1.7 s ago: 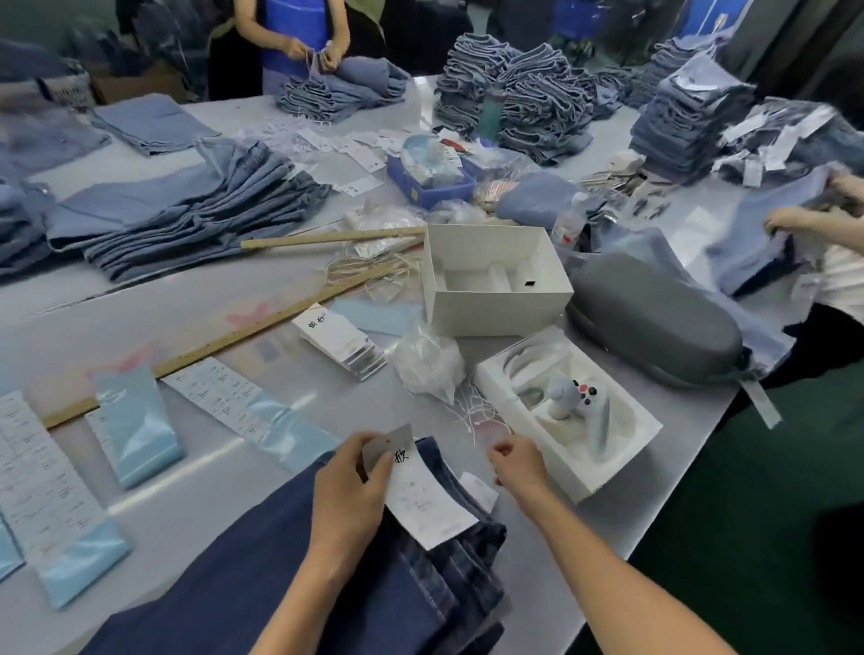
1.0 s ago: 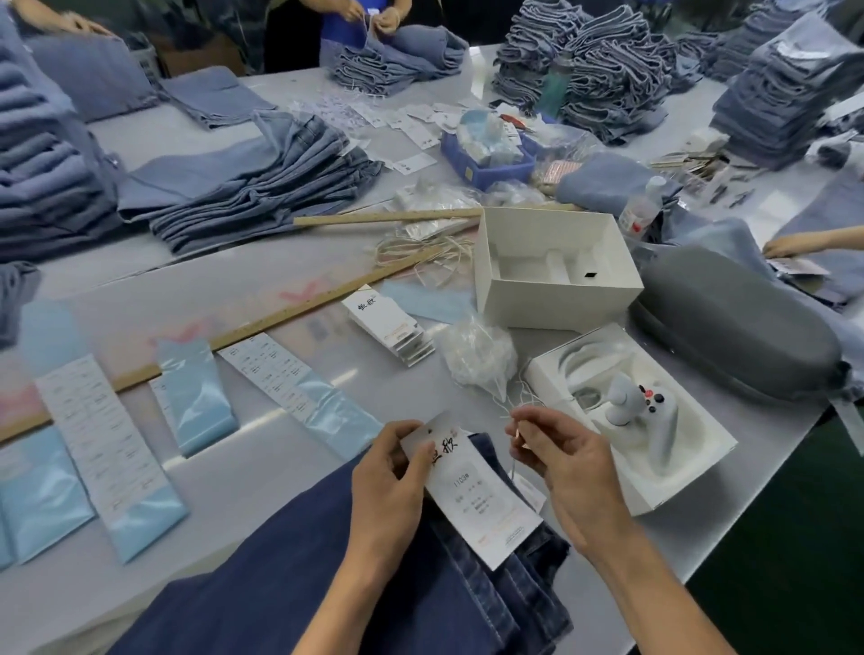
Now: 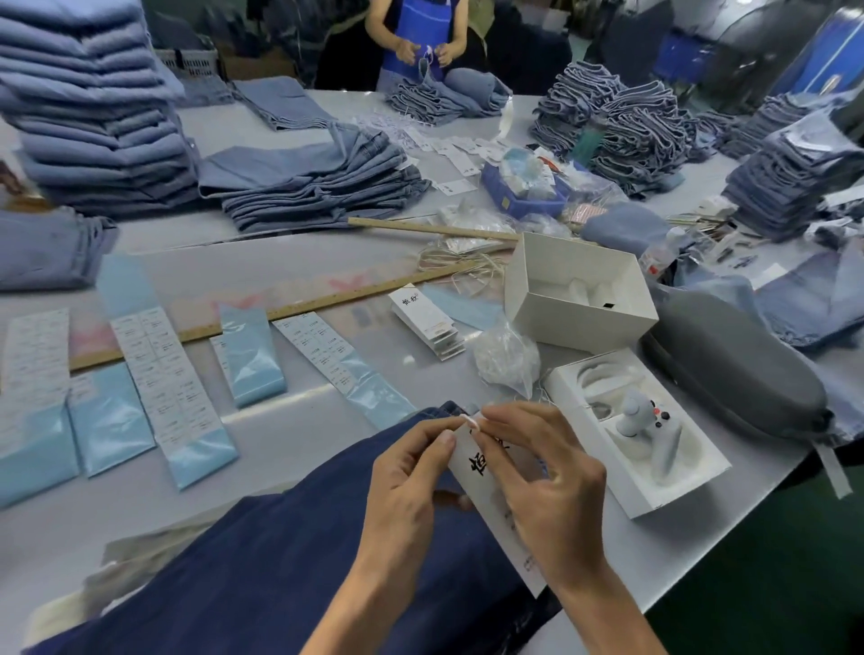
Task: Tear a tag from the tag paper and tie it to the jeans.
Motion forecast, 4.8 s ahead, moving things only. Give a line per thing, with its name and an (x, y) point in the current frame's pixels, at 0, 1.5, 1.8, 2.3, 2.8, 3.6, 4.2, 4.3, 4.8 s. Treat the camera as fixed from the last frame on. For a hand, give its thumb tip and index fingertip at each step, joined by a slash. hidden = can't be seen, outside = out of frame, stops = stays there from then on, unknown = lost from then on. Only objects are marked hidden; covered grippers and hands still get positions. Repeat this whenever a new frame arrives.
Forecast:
white paper hang tag: (497, 506) (528, 540) (472, 514) (590, 453) (705, 493) (651, 517) (608, 536) (608, 515) (613, 545)
white tag string: (470, 421) (397, 434) (518, 417) (762, 382) (581, 480) (548, 464) (521, 452) (513, 443) (543, 462)
left hand: (454, 440)/(478, 426) (332, 423)/(337, 428) (451, 431)/(446, 428) (495, 416)/(506, 397) (568, 504)/(551, 496) (535, 484)/(543, 479) (484, 414)/(480, 408) (463, 393)/(457, 390) (530, 399)/(528, 402)
right hand: (480, 437)/(489, 410) (515, 452)/(522, 414) (456, 448)/(468, 397) (821, 352)/(812, 346) (579, 493)/(584, 488) (544, 490)/(550, 485) (633, 483)/(621, 471) (640, 492)/(631, 476) (582, 523)/(589, 486)

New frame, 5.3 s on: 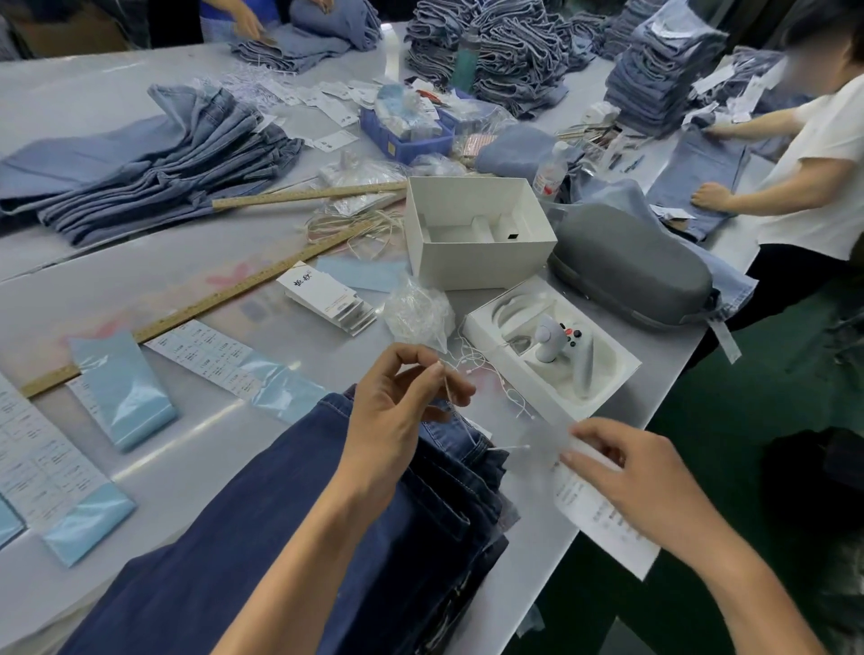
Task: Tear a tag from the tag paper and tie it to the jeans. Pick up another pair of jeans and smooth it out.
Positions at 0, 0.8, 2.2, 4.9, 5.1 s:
white paper hang tag: (594, 505) (499, 463) hidden hidden hidden
white tag string: (466, 423) (459, 444) (480, 456) hidden hidden
dark jeans with white stitching: hidden hidden hidden (300, 536) (312, 554)
left hand: (437, 364)/(439, 373) (457, 407)/(459, 412) (486, 443)/(460, 412) (137, 629)/(144, 583) (185, 630)/(148, 604)
right hand: (555, 453)/(558, 442) (495, 456)/(491, 444) (487, 449)/(478, 445) (453, 346)/(408, 360) (436, 456)/(425, 392)

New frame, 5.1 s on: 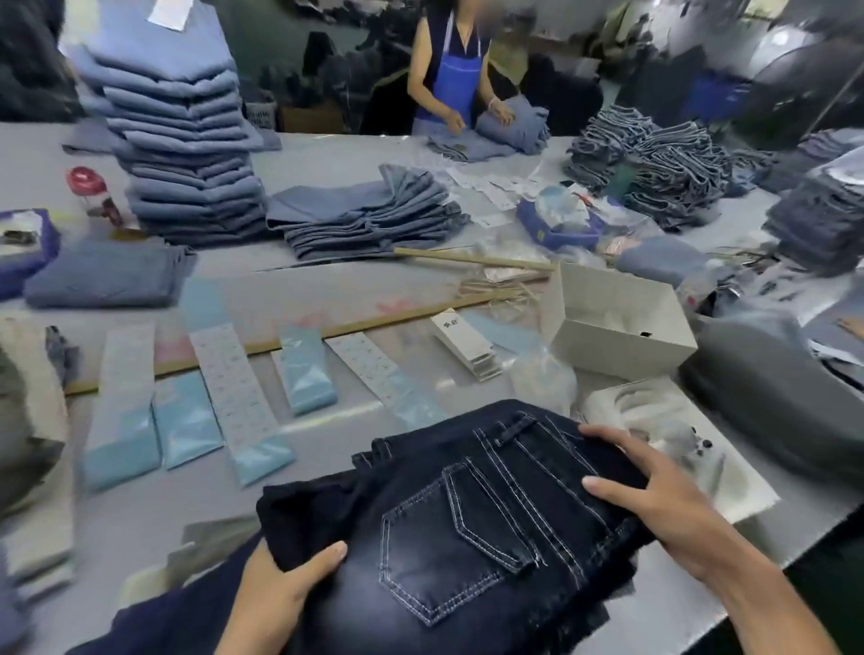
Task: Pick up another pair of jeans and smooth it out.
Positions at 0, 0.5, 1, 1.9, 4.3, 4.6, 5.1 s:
dark jeans with white stitching: (459, 533) (446, 543) (448, 559) (425, 582) (446, 481) stops
left hand: (347, 556)/(323, 526) (427, 491)/(420, 449) (540, 429)/(541, 442) (487, 484)/(508, 486) (330, 483)/(338, 447) (200, 433)/(198, 408) (246, 425)/(247, 404)
right hand: (585, 488)/(581, 433) (545, 550)/(551, 525) (589, 558)/(585, 526) (560, 652)/outside (277, 406)/(273, 380) (224, 416)/(219, 409) (317, 380)/(334, 356)

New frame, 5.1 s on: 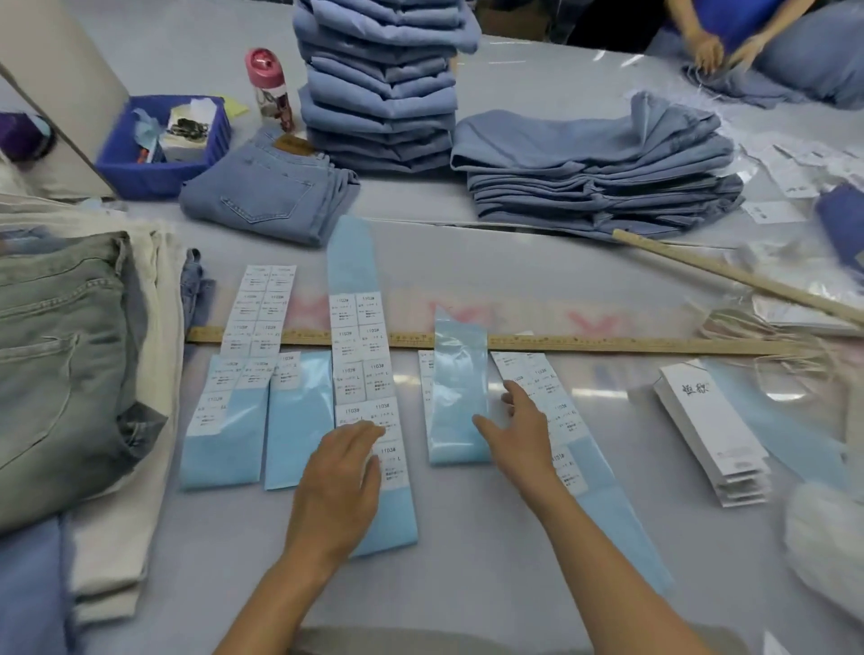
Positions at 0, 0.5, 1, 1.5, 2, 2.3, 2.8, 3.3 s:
blue label backing strip: (458, 398) (457, 402) (473, 461) (478, 464) (477, 471) (475, 469) (518, 491) (518, 491)
small white label sticker: hidden hidden (456, 442) (461, 440) (430, 415) (410, 400) (524, 431) outside
left hand: (371, 466)/(378, 434) (442, 479)/(452, 448) (434, 448)/(451, 435) (465, 454)/(456, 442) (472, 438)/(463, 437) (405, 390)/(410, 397) (524, 464)/(514, 463) (835, 603)/(824, 572)
right hand: (474, 419)/(502, 385) (478, 431)/(472, 412) (563, 529)/(485, 511) (516, 497)/(484, 448) (519, 514)/(487, 463) (524, 504)/(485, 454) (547, 444)/(530, 467) outside

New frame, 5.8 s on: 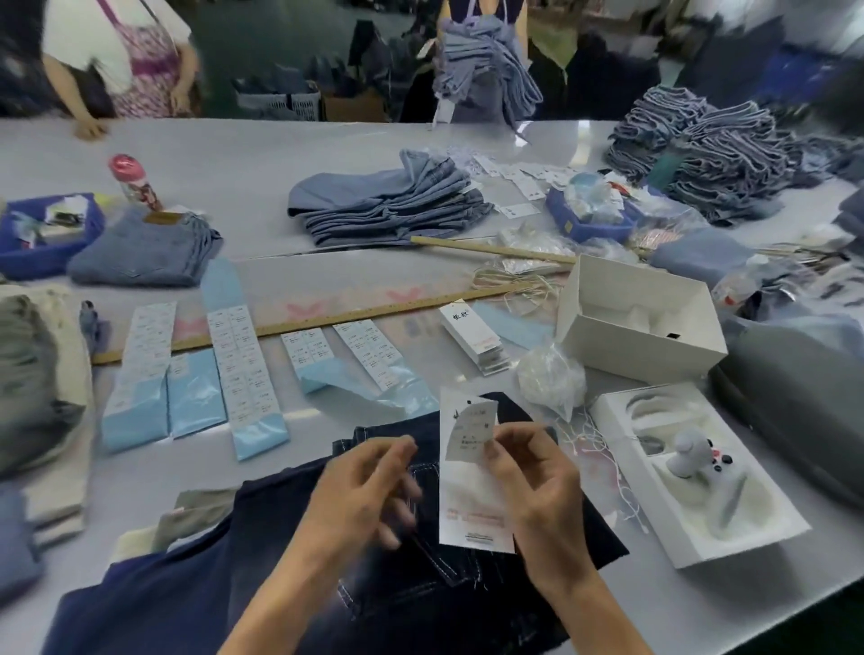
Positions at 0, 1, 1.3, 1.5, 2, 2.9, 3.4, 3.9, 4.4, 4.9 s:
small white label sticker: hidden (510, 448) (502, 452) (509, 451) (487, 456) (508, 470) (484, 467) (493, 466) stops
white paper hang tag: hidden (456, 446) (451, 455) (454, 457) (432, 465) (474, 479) (458, 478) (461, 471) stops
white tag string: hidden hidden hidden hidden (581, 437) (496, 409) (527, 469) (508, 441) (477, 411) (480, 407)

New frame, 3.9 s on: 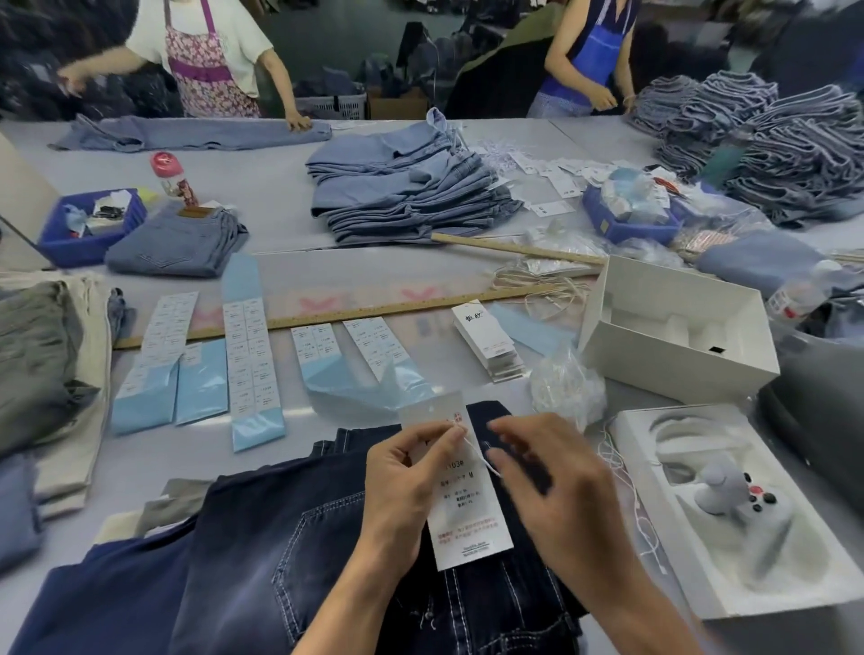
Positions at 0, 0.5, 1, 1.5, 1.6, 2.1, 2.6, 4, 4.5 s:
white paper hang tag: (458, 482) (458, 481) (461, 480) (461, 488) (461, 487) (472, 499) (503, 519) (561, 442) (537, 452)
white tag string: (483, 459) (453, 422) (456, 418) (445, 416) (447, 415) (458, 427) (481, 439) hidden (473, 476)
left hand: (467, 429)/(461, 427) (456, 430)/(459, 421) (432, 418)/(434, 418) (428, 419)/(451, 403) (418, 421)/(454, 403) (457, 434)/(462, 421) (478, 442)/(492, 427) (475, 470)/(468, 469) (470, 429)/(468, 443)
right hand: (489, 455)/(489, 424) (464, 435)/(461, 425) (467, 422)/(465, 410) (453, 420)/(452, 415) (456, 421)/(453, 413) (465, 437)/(464, 436) (494, 446)/(492, 441) (611, 390)/(609, 390) (472, 478)/(475, 488)

